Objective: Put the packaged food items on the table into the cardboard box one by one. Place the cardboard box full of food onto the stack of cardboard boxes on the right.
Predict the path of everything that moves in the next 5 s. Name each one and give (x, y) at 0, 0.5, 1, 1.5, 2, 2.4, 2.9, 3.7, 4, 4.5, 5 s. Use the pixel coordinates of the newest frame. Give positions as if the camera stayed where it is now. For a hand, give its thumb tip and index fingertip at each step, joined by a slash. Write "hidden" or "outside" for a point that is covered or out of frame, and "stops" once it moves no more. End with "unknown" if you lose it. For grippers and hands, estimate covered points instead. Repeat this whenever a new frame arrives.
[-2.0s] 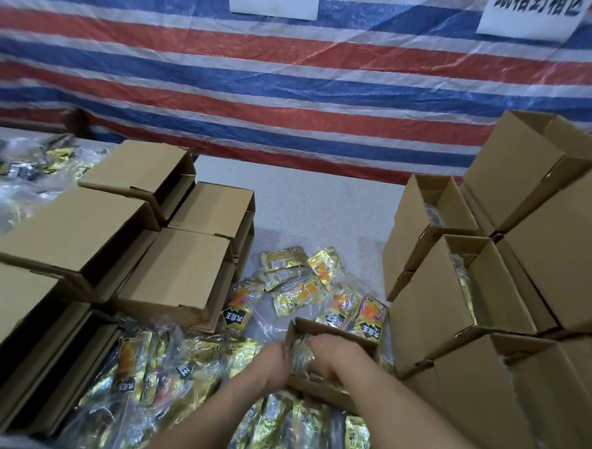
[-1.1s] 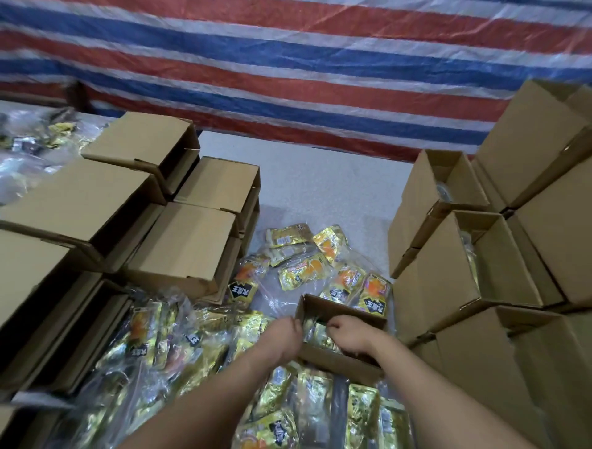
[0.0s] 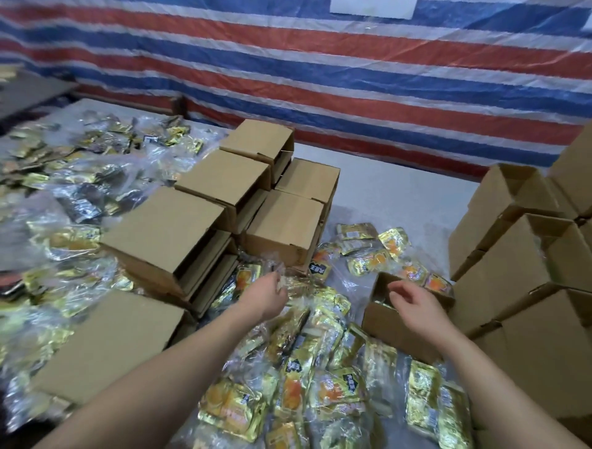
small open cardboard box: (403, 319) (403, 319) (403, 319) (403, 319) (415, 311) (408, 317) (409, 317) (412, 316) (413, 313) (422, 281) (570, 273)
clear bag of gold and dark snack packets: (287, 329) (289, 311) (295, 295) (435, 250) (465, 256) (391, 297) (390, 304) (397, 309) (404, 310) (416, 277) (546, 269)
left hand: (286, 284)/(280, 269) (307, 342)/(286, 336) (307, 312)/(298, 299) (432, 281)/(427, 250) (386, 277)/(378, 263) (380, 303)/(378, 299) (374, 300)/(374, 302) (384, 297)/(383, 300) (392, 305)/(376, 308) (399, 258)/(386, 274) (538, 236)/(532, 245)
right hand: (391, 292)/(385, 284) (369, 307)/(364, 299) (362, 307)/(359, 301) (421, 239)/(396, 242) (446, 247)/(464, 229) (399, 305)/(393, 290) (386, 300)/(387, 314) (407, 309)/(408, 314) (429, 296)/(425, 278) (449, 281)/(445, 281) outside

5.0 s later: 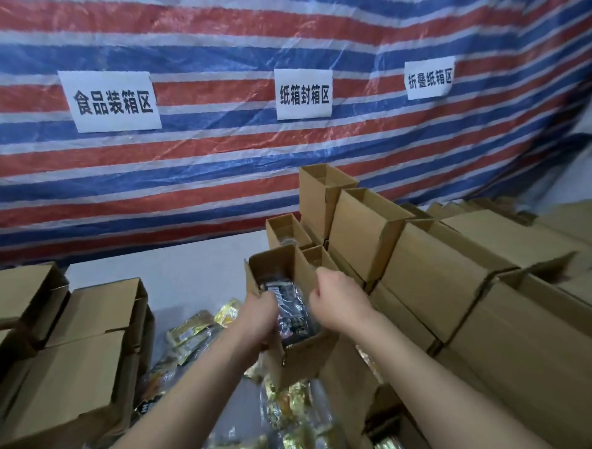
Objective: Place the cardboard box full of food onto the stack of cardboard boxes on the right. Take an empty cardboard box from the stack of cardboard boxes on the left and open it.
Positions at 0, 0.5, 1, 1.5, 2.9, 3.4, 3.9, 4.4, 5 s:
small open cardboard box: (291, 315) (477, 424) outside outside outside outside outside stops
clear bag of gold and dark snack packets: (289, 312) (459, 412) outside (447, 446) (431, 438) (439, 448) hidden hidden hidden
left hand: (271, 291)/(277, 296) (436, 395)/(433, 391) outside (437, 444)/(437, 444) (424, 420)/(396, 417) (344, 407)/(359, 417) (156, 436)/(165, 438) outside outside
right hand: (313, 288)/(317, 289) (507, 375)/(500, 372) outside/(505, 447) (482, 435)/(461, 392) (433, 404)/(437, 368) (417, 370)/(422, 344) (212, 394)/(214, 368) (146, 424)/(152, 395) outside

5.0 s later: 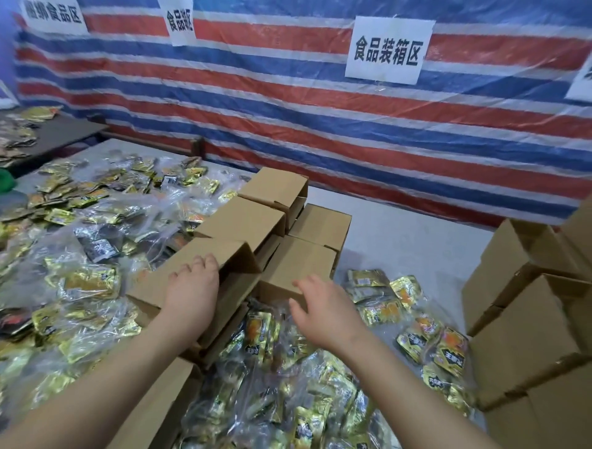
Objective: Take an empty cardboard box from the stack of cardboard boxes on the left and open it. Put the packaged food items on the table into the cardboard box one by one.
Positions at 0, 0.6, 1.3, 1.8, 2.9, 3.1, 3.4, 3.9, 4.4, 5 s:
small open cardboard box: (194, 282) (416, 392) outside outside outside outside outside outside outside outside
clear bag of gold and orange snack packets: hidden hidden hidden hidden (383, 447) (383, 447) (383, 447) (383, 447) (383, 425) (506, 380)
clear bag of orange-printed gold packets: outside outside outside outside (356, 371) (363, 371) (363, 382) stops
clear bag of dull gold packets: hidden outside outside outside (386, 384) (396, 400) (400, 413) stops
left hand: (198, 284)/(206, 257) (400, 338)/(394, 335) (398, 405)/(392, 423) outside (392, 426)/(404, 384) (393, 405)/(390, 374) outside/(367, 417) outside/(373, 418) (377, 429)/(367, 415) (517, 435)/(493, 378)
right hand: (290, 297)/(292, 286) (433, 345)/(442, 348) outside (475, 443)/(480, 444) outside outside outside outside (478, 425)/(468, 429) (527, 363)/(473, 352)

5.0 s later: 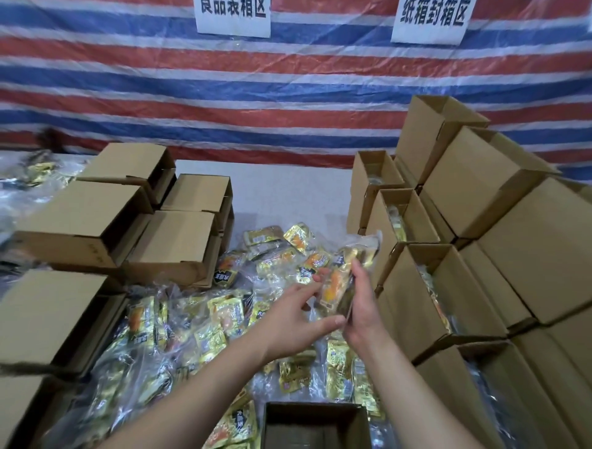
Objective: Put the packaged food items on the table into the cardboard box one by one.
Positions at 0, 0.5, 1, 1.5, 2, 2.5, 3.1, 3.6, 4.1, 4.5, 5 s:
small open cardboard box: (314, 429) (313, 444) (309, 442) (310, 445) (309, 444) (306, 436) (306, 436) (306, 436) (306, 436) (306, 436) (313, 446)
clear bag of gold and orange snack packets: (342, 280) (345, 340) (292, 433) (289, 443) (296, 444) stops
clear bag of gold and orange snack packets: (211, 341) (211, 341) (211, 341) (211, 341) (211, 341) (211, 341) (221, 360) (233, 338) (288, 282) (313, 301) (335, 361)
left hand: (342, 317)/(332, 281) (282, 402)/(277, 391) (280, 394)/(278, 404) (285, 394)/(284, 393) (284, 393)/(284, 393) (273, 379)/(267, 398) (215, 379)/(252, 354) (248, 357)/(246, 332) (297, 244)/(274, 214) (307, 241)/(302, 226) (282, 400)/(281, 388)
right hand: (348, 259)/(324, 267) (348, 344)/(322, 326) outside/(298, 435) (294, 442)/(299, 445) (308, 441)/outside (301, 390)/(291, 390) (312, 385)/(319, 372) (308, 339)/(302, 337) (288, 266)/(273, 262) (304, 275)/(286, 274) (333, 390)/(319, 343)

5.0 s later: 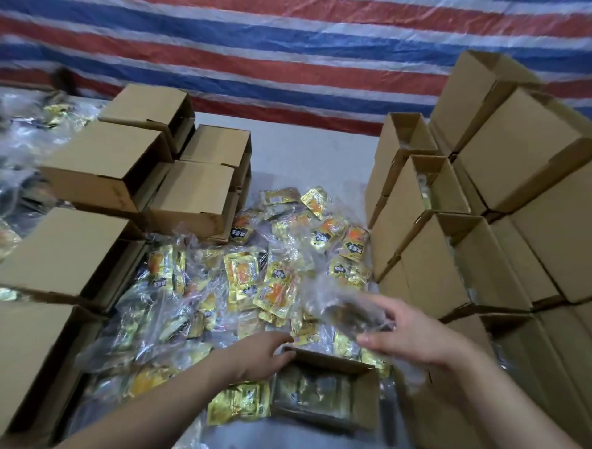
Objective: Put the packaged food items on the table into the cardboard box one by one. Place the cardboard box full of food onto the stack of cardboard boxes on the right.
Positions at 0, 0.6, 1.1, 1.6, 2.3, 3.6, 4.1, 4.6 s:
small open cardboard box: (326, 391) (323, 385) (320, 388) (317, 380) (316, 382) (442, 71) (438, 87) (431, 104)
clear bag of gold and orange snack packets: (356, 317) (299, 383) (299, 385) (290, 380) (311, 383) (446, 50) (444, 62) (438, 77)
left hand: (295, 350)/(293, 340) (290, 339)/(286, 352) (289, 342)/(285, 355) (284, 338)/(282, 353) (286, 336)/(286, 350) (440, 44)/(432, 67) (428, 68)/(421, 77) (425, 79)/(418, 87)
right hand: (353, 342)/(340, 300) (310, 398)/(303, 362) (300, 393)/(314, 396) (291, 377)/(294, 395) (333, 351)/(325, 355) (478, 52)/(476, 38) (472, 62)/(473, 59) (466, 73)/(470, 68)

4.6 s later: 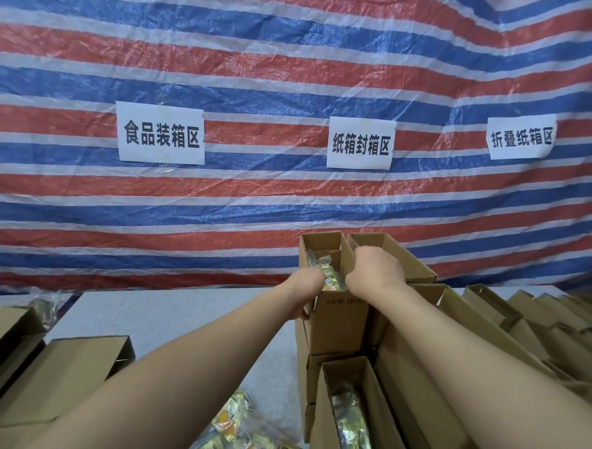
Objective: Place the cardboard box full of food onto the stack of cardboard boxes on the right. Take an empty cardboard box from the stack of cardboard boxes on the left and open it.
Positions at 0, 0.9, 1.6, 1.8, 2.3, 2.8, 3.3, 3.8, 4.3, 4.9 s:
clear bag of gold and orange snack packets: (327, 275) (322, 274) (315, 272) (305, 274) hidden hidden hidden hidden hidden hidden
left hand: (316, 275)/(314, 276) (317, 257)/(303, 271) (294, 244)/(282, 262) (261, 258)/(254, 268) (6, 423)/(15, 445) outside outside outside outside outside
right hand: (353, 272)/(355, 268) (349, 265)/(350, 263) (336, 252)/(343, 246) (307, 251)/(313, 249) (144, 364)/(154, 371) outside outside outside outside outside

